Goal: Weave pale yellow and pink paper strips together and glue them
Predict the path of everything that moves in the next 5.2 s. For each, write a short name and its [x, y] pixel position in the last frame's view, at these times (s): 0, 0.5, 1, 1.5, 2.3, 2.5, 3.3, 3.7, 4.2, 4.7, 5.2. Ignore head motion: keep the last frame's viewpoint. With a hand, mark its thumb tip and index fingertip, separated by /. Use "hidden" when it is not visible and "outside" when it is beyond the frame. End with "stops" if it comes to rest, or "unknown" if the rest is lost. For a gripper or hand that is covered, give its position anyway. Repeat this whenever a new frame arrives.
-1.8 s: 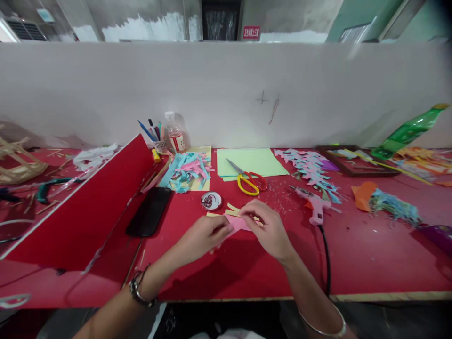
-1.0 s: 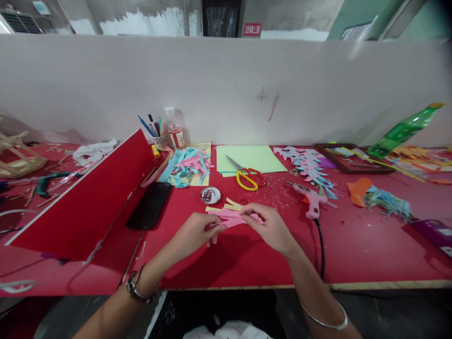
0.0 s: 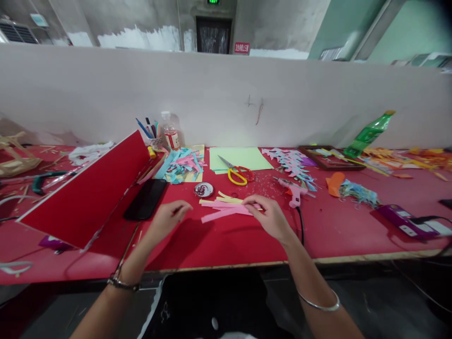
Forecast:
pink paper strip: [226, 213] [225, 211] [224, 186] [225, 193] [221, 198] [222, 198] stops
left hand: [189, 208]/[189, 212] [223, 216]/[223, 222] [207, 187]/[206, 195] [222, 193]/[219, 203] [219, 199]/[216, 202] [219, 197]/[214, 203] [220, 196]/[220, 202] [219, 195]/[219, 200] [218, 195]/[218, 199] stops
right hand: [246, 206]/[242, 207] [227, 213]/[221, 215] [240, 180]/[236, 183] [230, 189]/[226, 191] [225, 197]/[226, 204] [225, 197]/[225, 202] [225, 196]/[229, 203] stops

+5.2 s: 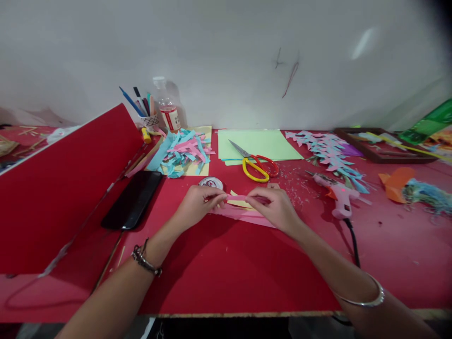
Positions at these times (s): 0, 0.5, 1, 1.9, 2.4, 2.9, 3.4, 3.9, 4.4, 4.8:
pink paper strip: [237, 198] [234, 185] [235, 179] [240, 190] [235, 194] [236, 180] [236, 179] [232, 179] [235, 182] [234, 183]
left hand: [226, 195]/[226, 204] [211, 183]/[210, 194] [204, 177]/[203, 189] [220, 188]/[219, 196] [225, 192]/[221, 200] [207, 178]/[205, 186] [206, 177]/[204, 185] [195, 186]/[195, 190] [116, 211]/[111, 200] [120, 212]/[112, 200]
right hand: [244, 196]/[247, 205] [255, 186]/[254, 192] [265, 178]/[267, 193] [259, 186]/[255, 175] [246, 194]/[247, 204] [263, 179]/[268, 192] [267, 176]/[269, 192] [264, 178]/[265, 193] [262, 180]/[264, 195] [260, 181]/[265, 196]

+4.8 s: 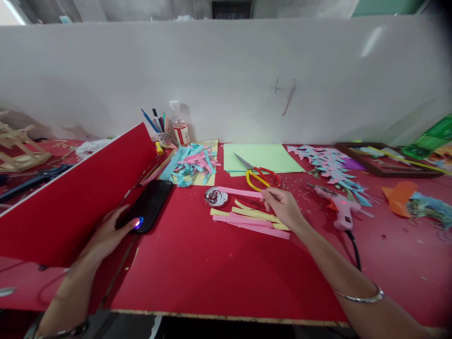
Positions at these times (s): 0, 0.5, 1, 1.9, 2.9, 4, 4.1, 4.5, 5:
pink paper strip: [239, 192] [243, 212] [247, 198] [239, 206] [240, 197] [224, 205] [225, 204] [225, 204] [216, 194]
pale yellow paper strip: [254, 211] [254, 211] [254, 211] [254, 211] [254, 211] [247, 208] [247, 208] [254, 205] [255, 199]
left hand: [136, 216]/[128, 205] [218, 208]/[220, 195] [227, 202]/[227, 205] [237, 207]/[236, 204] [223, 198]/[220, 206] [231, 199]/[238, 211] [231, 200]/[240, 209] [232, 202]/[236, 207] [219, 187]/[222, 195]
right hand: [262, 191]/[267, 205] [253, 204]/[257, 214] [263, 191]/[267, 202] [248, 208]/[242, 207] [257, 195]/[257, 199] [253, 213]/[248, 207] [254, 216]/[249, 207] [260, 209]/[252, 201] [258, 201]/[255, 197]

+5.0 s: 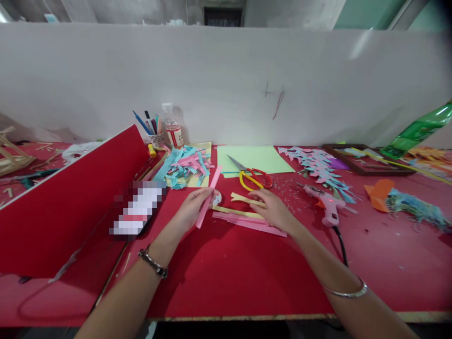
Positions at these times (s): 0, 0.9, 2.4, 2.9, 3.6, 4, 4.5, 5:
pink paper strip: [209, 196] hidden [219, 195] [215, 205] [219, 208] [213, 208] [220, 209] [211, 207]
pale yellow paper strip: [248, 200] [223, 190] [226, 198] [239, 207] [253, 190] [254, 190] [262, 186] [261, 188]
right hand: [251, 202]/[248, 198] [217, 186]/[215, 185] [232, 218]/[229, 217] [241, 212]/[241, 221] [254, 194]/[249, 207] [255, 193]/[250, 207] [265, 186]/[260, 201] [264, 188]/[260, 204]

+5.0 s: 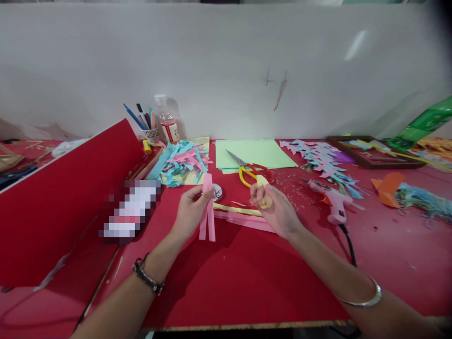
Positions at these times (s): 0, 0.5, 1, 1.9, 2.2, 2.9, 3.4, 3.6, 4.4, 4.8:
pink paper strip: [208, 206] [206, 207] [210, 202] [226, 199] [227, 195] [226, 197] [222, 204] [227, 197] [241, 200] [251, 190]
pale yellow paper strip: [262, 185] [261, 185] [263, 183] [257, 181] [268, 176] [259, 197] [245, 208] [249, 206] [250, 202] [260, 198]
left hand: [213, 188]/[212, 200] [212, 186]/[210, 197] [214, 186]/[210, 192] [219, 191]/[218, 188] [223, 196]/[221, 189] [226, 206]/[228, 207] [229, 209]/[232, 210] [229, 206]/[230, 206] [236, 208]/[237, 203] [227, 197]/[224, 193]
right hand: [266, 185]/[261, 202] [269, 186]/[271, 208] [268, 184]/[258, 198] [261, 187]/[254, 191] [269, 182]/[266, 189] [259, 195]/[251, 203] [242, 206]/[238, 214] [244, 204]/[246, 209] [244, 200]/[241, 202] [254, 190]/[255, 198]

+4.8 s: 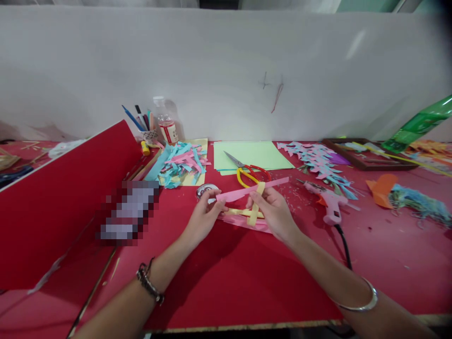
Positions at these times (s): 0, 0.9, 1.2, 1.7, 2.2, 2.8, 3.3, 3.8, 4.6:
pink paper strip: [248, 191] [246, 188] [243, 189] [246, 187] [244, 190] [239, 196] [242, 191] [249, 191] [234, 202]
pale yellow paper strip: [257, 199] [257, 195] [252, 197] [257, 193] [256, 196] [251, 199] [254, 196] [245, 200] [233, 212]
left hand: [224, 199]/[221, 194] [220, 197]/[218, 213] [219, 196]/[219, 213] [221, 197]/[225, 212] [168, 194]/[156, 180] [162, 193]/[154, 174] [231, 206]/[238, 206] [227, 201]/[231, 210] [232, 204]/[234, 196]
right hand: [251, 191]/[252, 200] [257, 188]/[252, 199] [251, 192]/[248, 201] [255, 192]/[252, 197] [256, 191]/[257, 196] [249, 195]/[250, 200] [253, 191]/[252, 195] [244, 198]/[244, 202] [233, 208]/[229, 214]

